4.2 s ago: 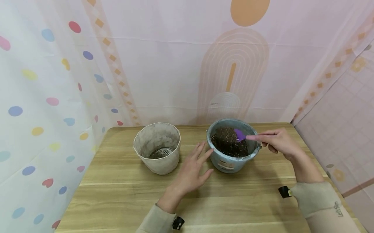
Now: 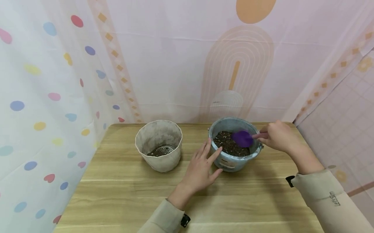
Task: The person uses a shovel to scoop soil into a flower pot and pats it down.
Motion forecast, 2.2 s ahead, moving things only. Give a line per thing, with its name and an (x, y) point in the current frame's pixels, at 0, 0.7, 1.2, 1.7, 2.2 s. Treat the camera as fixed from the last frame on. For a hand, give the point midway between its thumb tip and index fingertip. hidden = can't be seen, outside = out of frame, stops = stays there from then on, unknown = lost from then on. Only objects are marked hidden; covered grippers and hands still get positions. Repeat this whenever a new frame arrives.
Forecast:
purple shovel with pink handle: (252, 137) (240, 142) (240, 144) (244, 143) (247, 138)
right hand: (247, 138) (233, 143) (236, 146) (240, 141) (244, 136)

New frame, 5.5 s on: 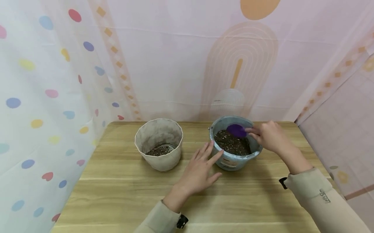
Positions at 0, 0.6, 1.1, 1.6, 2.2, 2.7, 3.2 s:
purple shovel with pink handle: (245, 131) (254, 132) (248, 145) (244, 146) (244, 146) (247, 143) (248, 135)
left hand: (213, 161) (216, 159) (216, 159) (214, 157) (214, 158) (214, 158) (201, 152)
right hand: (242, 134) (248, 134) (243, 144) (237, 145) (240, 144) (246, 141) (245, 132)

